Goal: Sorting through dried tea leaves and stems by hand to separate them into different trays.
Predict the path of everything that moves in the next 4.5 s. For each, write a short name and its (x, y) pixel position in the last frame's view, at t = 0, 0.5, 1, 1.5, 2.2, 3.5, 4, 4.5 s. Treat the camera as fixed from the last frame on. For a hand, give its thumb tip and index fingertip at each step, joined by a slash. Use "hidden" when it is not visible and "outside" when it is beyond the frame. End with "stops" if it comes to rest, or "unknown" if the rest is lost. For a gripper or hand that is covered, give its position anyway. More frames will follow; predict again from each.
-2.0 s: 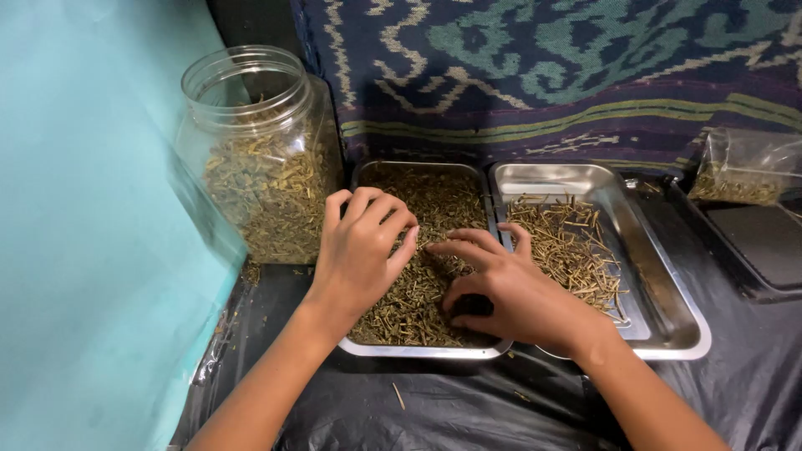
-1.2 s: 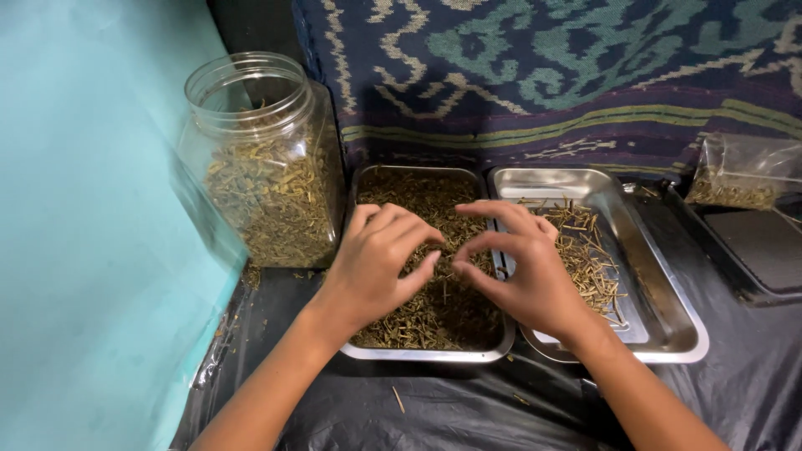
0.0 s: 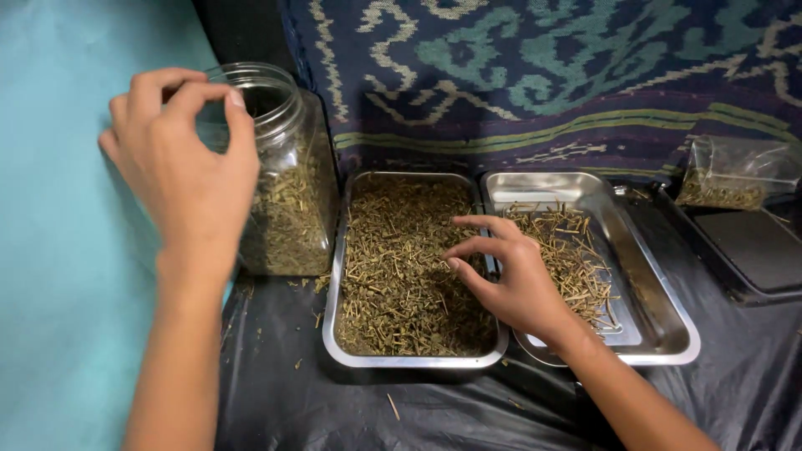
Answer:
small dried tea sprig: hidden hidden hidden hidden (448, 271) (450, 264) (449, 267) (452, 254)
left hand: (229, 99)/(235, 103) (376, 209)/(380, 191) (392, 230)/(399, 216) (398, 234)/(407, 221) (451, 287)/(452, 265) (458, 265)/(460, 264) (457, 273)/(466, 266) (446, 258)/(446, 250)
right hand: (449, 263)/(444, 256) (423, 311)/(416, 303) (431, 312)/(429, 304) (423, 325)/(419, 315) (443, 281)/(436, 272) (453, 261)/(436, 246) (451, 271)/(435, 250) (477, 250)/(452, 246)

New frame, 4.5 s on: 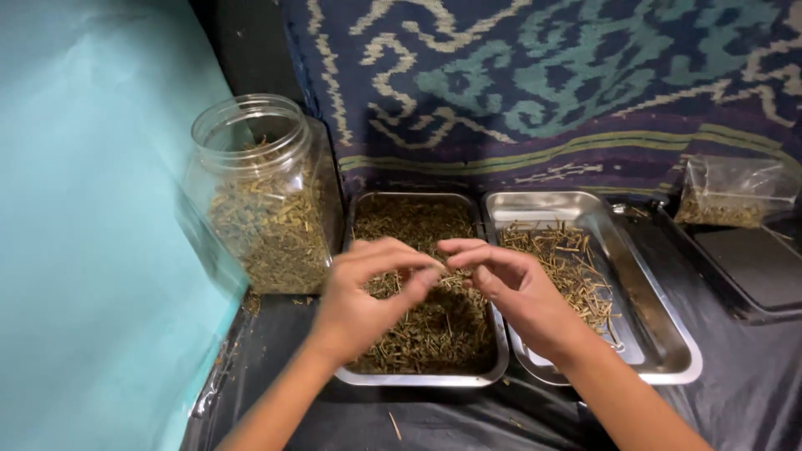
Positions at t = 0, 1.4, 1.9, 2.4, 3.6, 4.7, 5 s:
left hand: (439, 275)/(440, 267) (405, 291)/(402, 263) (404, 265)/(401, 252) (392, 260)/(389, 255) (395, 261)/(386, 264) (434, 290)/(432, 285) (437, 285)/(435, 280)
right hand: (471, 267)/(448, 264) (462, 267)/(452, 261) (432, 309)/(423, 283) (435, 310)/(410, 283) (424, 296)/(419, 283) (444, 284)/(442, 281) (438, 286)/(436, 282)

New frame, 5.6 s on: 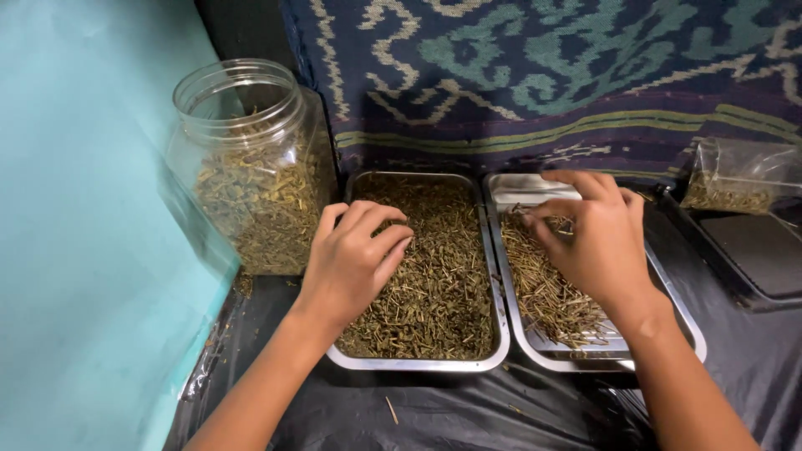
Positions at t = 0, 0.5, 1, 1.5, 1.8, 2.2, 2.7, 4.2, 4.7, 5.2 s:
thin dried tea stem: hidden hidden (442, 253) (437, 255) (452, 239) hidden hidden hidden hidden hidden
thin dried tea stem: hidden hidden hidden hidden hidden hidden hidden hidden (420, 281) (435, 263)
left hand: (406, 239)/(408, 236) (409, 240)/(407, 239) (437, 262)/(434, 256) (430, 255)/(423, 257) (426, 252)/(426, 249) (402, 237)/(402, 235) (410, 245)/(410, 240) (410, 245)/(406, 248) (421, 254)/(413, 250) (429, 265)/(425, 262)
right hand: (536, 230)/(539, 223) (464, 253)/(462, 232) (450, 254)/(446, 252) (445, 263)/(439, 245) (467, 246)/(468, 243) (484, 248)/(484, 244) (418, 309)/(422, 302) (425, 319)/(421, 290) (436, 288)/(436, 279) (444, 271)/(440, 265)

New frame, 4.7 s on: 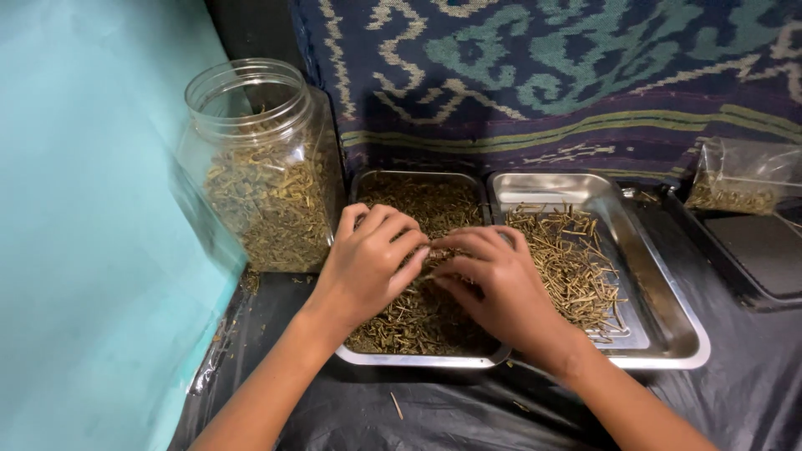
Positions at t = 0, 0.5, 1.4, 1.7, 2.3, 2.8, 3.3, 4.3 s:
pile of dried tea stems: (569, 268) (569, 268) (554, 281) (554, 280) (562, 287) (559, 274) (560, 277) (575, 252)
thin dried tea stem: (426, 277) (440, 259) hidden hidden hidden hidden hidden hidden
left hand: (428, 250)/(419, 247) (435, 261)/(430, 258) (420, 247)/(422, 241) (421, 246)/(421, 243) (423, 250)/(419, 250) (421, 251)/(421, 249) (421, 252)/(421, 249) (418, 250)/(412, 247)
right hand: (441, 284)/(442, 275) (450, 267)/(446, 261) (560, 270)/(555, 244) (560, 299)/(555, 268) (535, 266)/(521, 241) (587, 244)/(571, 237) (582, 264)/(560, 258) (474, 303)/(470, 270)

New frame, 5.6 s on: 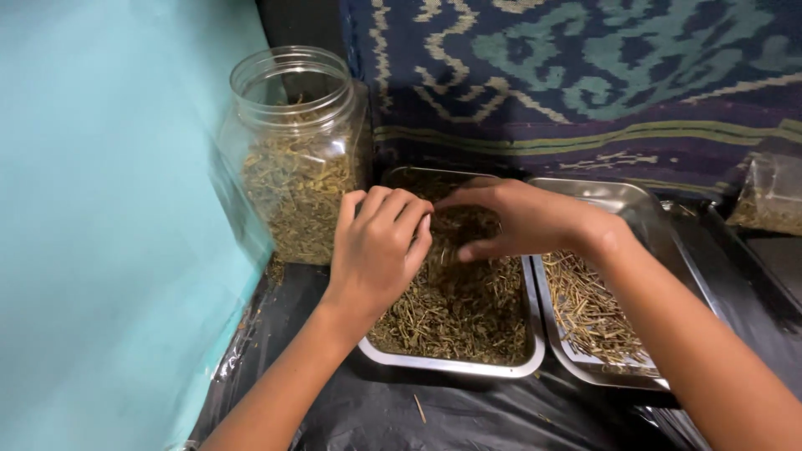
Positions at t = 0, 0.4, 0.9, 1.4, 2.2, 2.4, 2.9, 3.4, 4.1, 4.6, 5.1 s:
loose dried tea leaves: (454, 278) (449, 281) (451, 279) (454, 291) (451, 286) (474, 276) stops
thin dried tea stem: hidden hidden hidden hidden hidden hidden hidden hidden (462, 297) (487, 264) (487, 265)
left hand: (425, 216)/(427, 216) (425, 220)/(427, 220) (425, 213)/(429, 213) (416, 208)/(425, 197) (425, 218)/(434, 215) (442, 243)/(441, 236) (457, 263)/(455, 246) (466, 265)/(462, 255) (465, 254)/(453, 254) (473, 269)/(463, 261) (472, 263)/(474, 259)
right hand: (454, 262)/(443, 207) (488, 296)/(440, 236) (469, 266)/(435, 227) (435, 337)/(400, 260) (457, 244)/(440, 204) (492, 251)/(491, 240) (527, 241)/(527, 236) (523, 246)/(523, 260) (479, 307)/(484, 294) (497, 271)/(500, 261) (499, 267)/(499, 259)

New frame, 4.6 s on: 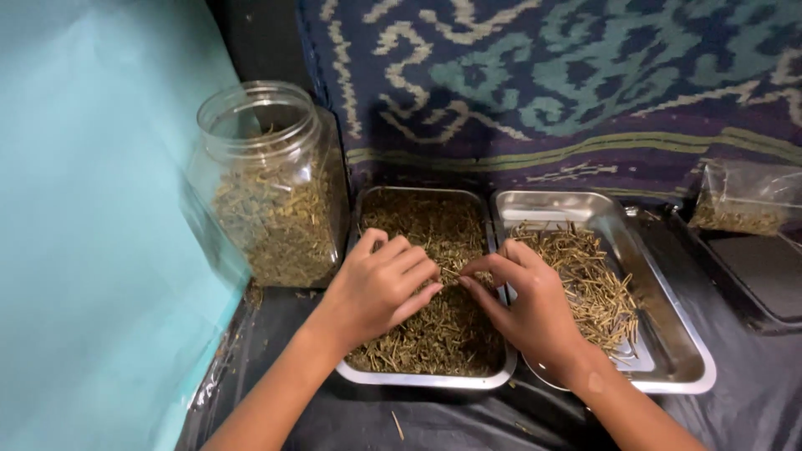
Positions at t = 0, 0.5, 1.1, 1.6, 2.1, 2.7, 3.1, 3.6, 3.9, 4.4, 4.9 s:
thin dried tea stem: (454, 277) (453, 278) (454, 272) (543, 222) hidden hidden hidden hidden hidden hidden hidden
left hand: (440, 283)/(431, 276) (439, 277)/(440, 273) (445, 275)/(442, 269) (418, 236)/(417, 232) (405, 247)/(410, 238) (403, 248)/(403, 245) (410, 253)/(410, 252) (413, 254)/(411, 255) (415, 255)/(411, 258) (418, 258)/(412, 260) (420, 262)/(414, 265)
right hand: (464, 284)/(465, 274) (465, 280)/(463, 272) (464, 273)/(464, 268) (552, 235)/(562, 230) (463, 304)/(447, 273) (437, 242)/(436, 232) (472, 246)/(474, 240) (522, 243)/(533, 253) (464, 277)/(461, 265) (455, 284)/(454, 276) (474, 264)/(470, 261)

